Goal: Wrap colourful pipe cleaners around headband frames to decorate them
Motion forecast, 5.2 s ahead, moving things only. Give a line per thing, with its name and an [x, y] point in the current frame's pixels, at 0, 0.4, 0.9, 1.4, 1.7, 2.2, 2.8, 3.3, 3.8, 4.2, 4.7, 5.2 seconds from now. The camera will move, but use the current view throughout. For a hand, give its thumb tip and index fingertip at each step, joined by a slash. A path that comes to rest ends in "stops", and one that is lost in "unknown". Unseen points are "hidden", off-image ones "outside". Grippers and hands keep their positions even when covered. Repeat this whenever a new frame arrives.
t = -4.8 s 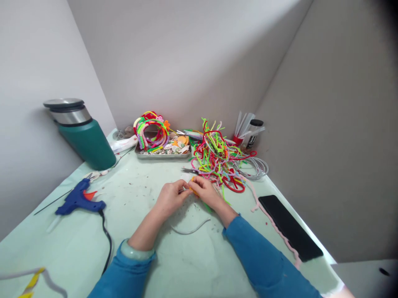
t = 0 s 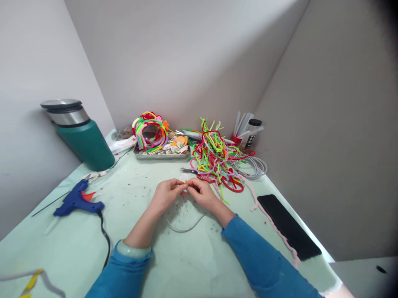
left hand: [187, 185]/[186, 186] [188, 183]/[186, 190] [187, 183]/[181, 196] [185, 184]/[180, 197] [184, 184]/[179, 197] [184, 185]/[179, 197] [183, 181]/[180, 191] [183, 185]/[186, 183] stops

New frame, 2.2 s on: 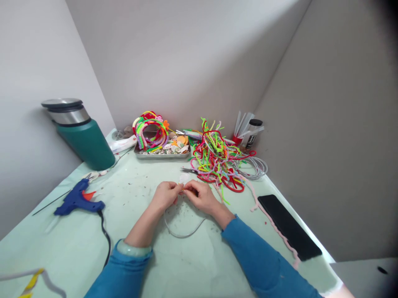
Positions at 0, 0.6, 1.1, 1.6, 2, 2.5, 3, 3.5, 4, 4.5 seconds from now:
grey headband frame: [172, 233] [174, 230] [175, 228] stops
orange and green pipe cleaner: [181, 185] [183, 187] hidden hidden hidden hidden hidden hidden [187, 190] [185, 192]
left hand: [184, 184]/[179, 197] [183, 180]/[180, 191] [183, 184]/[187, 183] [183, 187]/[188, 184] [183, 187]/[188, 184] [184, 186]/[187, 184] [184, 185]/[188, 184] [185, 184]/[188, 184] [184, 184]/[186, 189] [186, 187]/[185, 195]
right hand: [186, 192]/[184, 192] [188, 189]/[186, 191] [188, 187]/[186, 189] [188, 188]/[187, 189] [189, 188]/[187, 190] [189, 188]/[187, 189] [189, 186]/[188, 188] [191, 185]/[189, 187] [190, 186]/[189, 188] [189, 188]/[186, 190]

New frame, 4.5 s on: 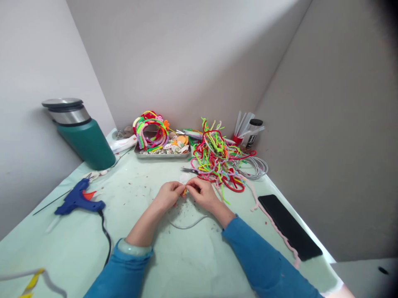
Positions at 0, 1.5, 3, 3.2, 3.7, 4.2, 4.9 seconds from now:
orange and green pipe cleaner: [185, 192] [186, 192] hidden hidden hidden [194, 192] [194, 192]

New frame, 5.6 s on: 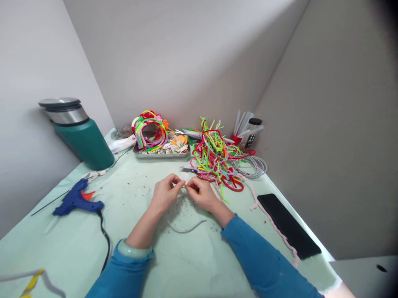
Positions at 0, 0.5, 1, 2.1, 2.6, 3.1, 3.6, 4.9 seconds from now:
left hand: [184, 182]/[182, 186] [185, 185]/[188, 184] [184, 185]/[189, 184] [185, 185]/[187, 186] [187, 186]/[186, 190] [186, 185]/[185, 191] [187, 186]/[184, 194] [187, 188]/[187, 189]

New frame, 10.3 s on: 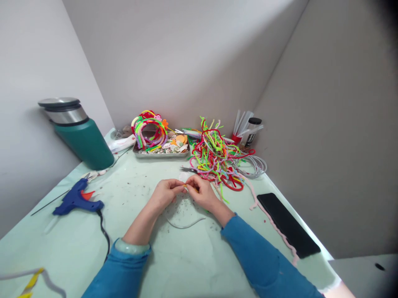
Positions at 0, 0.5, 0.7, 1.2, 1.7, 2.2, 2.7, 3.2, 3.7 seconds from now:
orange and green pipe cleaner: [187, 189] [186, 188] [186, 188] [187, 189] [187, 189] [186, 185] [188, 188] [190, 189] [195, 194]
right hand: [189, 188]/[186, 185] [189, 188]/[186, 186] [189, 188]/[187, 186] [189, 188]/[186, 186] [189, 188]/[187, 187] [189, 185]/[189, 189] [186, 187]/[187, 190] [186, 187]/[186, 191] [202, 172]/[195, 177]

